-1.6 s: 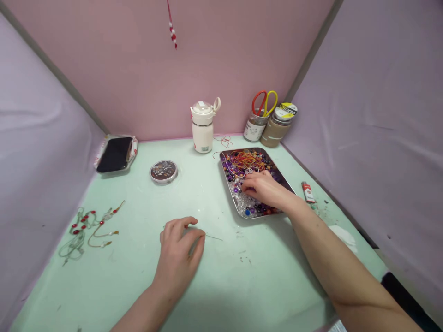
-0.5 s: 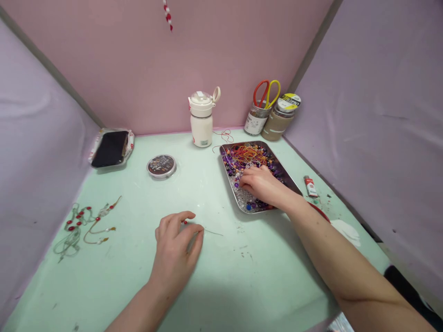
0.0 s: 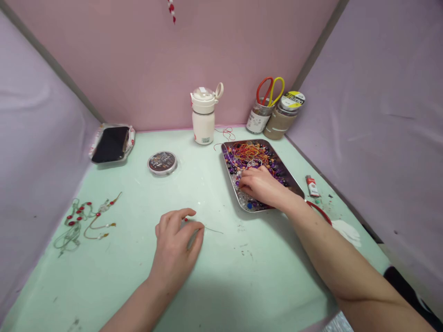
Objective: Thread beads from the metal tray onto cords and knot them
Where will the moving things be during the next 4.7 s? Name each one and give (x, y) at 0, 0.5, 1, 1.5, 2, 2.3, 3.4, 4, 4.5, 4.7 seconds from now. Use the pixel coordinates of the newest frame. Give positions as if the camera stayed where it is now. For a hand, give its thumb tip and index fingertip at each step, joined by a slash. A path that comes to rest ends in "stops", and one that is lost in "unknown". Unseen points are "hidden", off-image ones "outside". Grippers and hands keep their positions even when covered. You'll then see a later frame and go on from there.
right hand: (243, 185)/(245, 192) (244, 196)/(238, 200) (207, 222)/(208, 216) (207, 223)/(206, 218) (205, 226)/(205, 222) stops

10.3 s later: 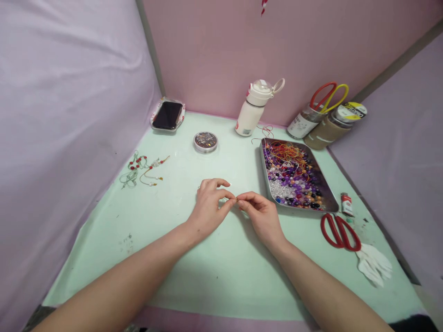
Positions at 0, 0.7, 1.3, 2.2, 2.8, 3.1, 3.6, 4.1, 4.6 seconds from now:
right hand: (239, 201)/(238, 200) (247, 200)/(244, 201) (268, 191)/(265, 188) (249, 200)/(245, 203) (249, 201)/(247, 205) (250, 201)/(248, 205) (249, 201)/(248, 206) (263, 198)/(262, 202) (281, 167)/(274, 169)

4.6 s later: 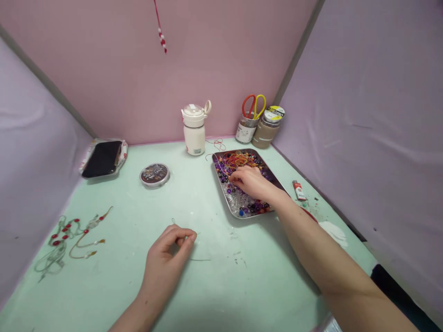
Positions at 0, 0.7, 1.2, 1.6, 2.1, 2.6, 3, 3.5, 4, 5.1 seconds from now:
thin green cord: (192, 243) (191, 240) (192, 239) (191, 239) (188, 245) (186, 263) (189, 266) stops
right hand: (236, 180)/(231, 184) (247, 183)/(241, 191) (233, 182)/(231, 188) (231, 186)/(230, 192) (233, 185)/(231, 188) (202, 237)/(203, 233) (202, 235)/(202, 229) (200, 238)/(201, 232) stops

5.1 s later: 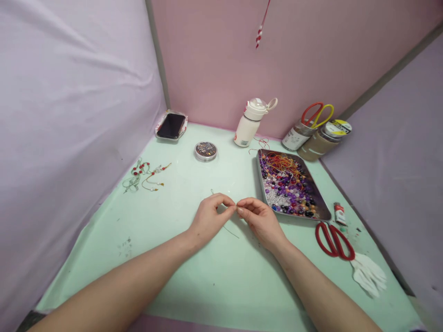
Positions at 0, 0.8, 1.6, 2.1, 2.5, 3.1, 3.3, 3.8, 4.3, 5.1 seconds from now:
thin green cord: (226, 227) (226, 225) (226, 226) (236, 210) (234, 210) (238, 210) (239, 209) (238, 207) (236, 212) (232, 220)
right hand: (238, 209)/(239, 206) (239, 208)/(241, 205) (240, 206)/(239, 209) (248, 205)/(249, 210) (257, 203)/(256, 208) (258, 203)/(257, 208) (258, 204)/(257, 208) (250, 207)/(251, 209) (241, 214)/(240, 218) (242, 214)/(241, 216)

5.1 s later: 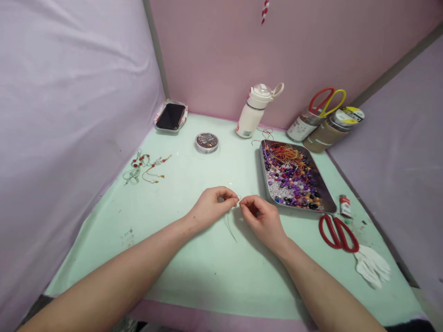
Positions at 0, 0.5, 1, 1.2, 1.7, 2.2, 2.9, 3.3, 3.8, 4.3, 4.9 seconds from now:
thin green cord: (233, 211) (231, 212) (231, 211) (230, 212) (231, 213) (230, 214) (235, 205) (238, 203) stops
right hand: (244, 206)/(242, 208) (244, 203)/(242, 206) (247, 204)/(245, 205) (245, 204)/(241, 204) (246, 202)/(244, 207) (244, 202)/(243, 204) (245, 203)/(243, 201) (243, 205)/(242, 204) (249, 198)/(248, 203) (253, 196)/(252, 201) (246, 204)/(243, 209)

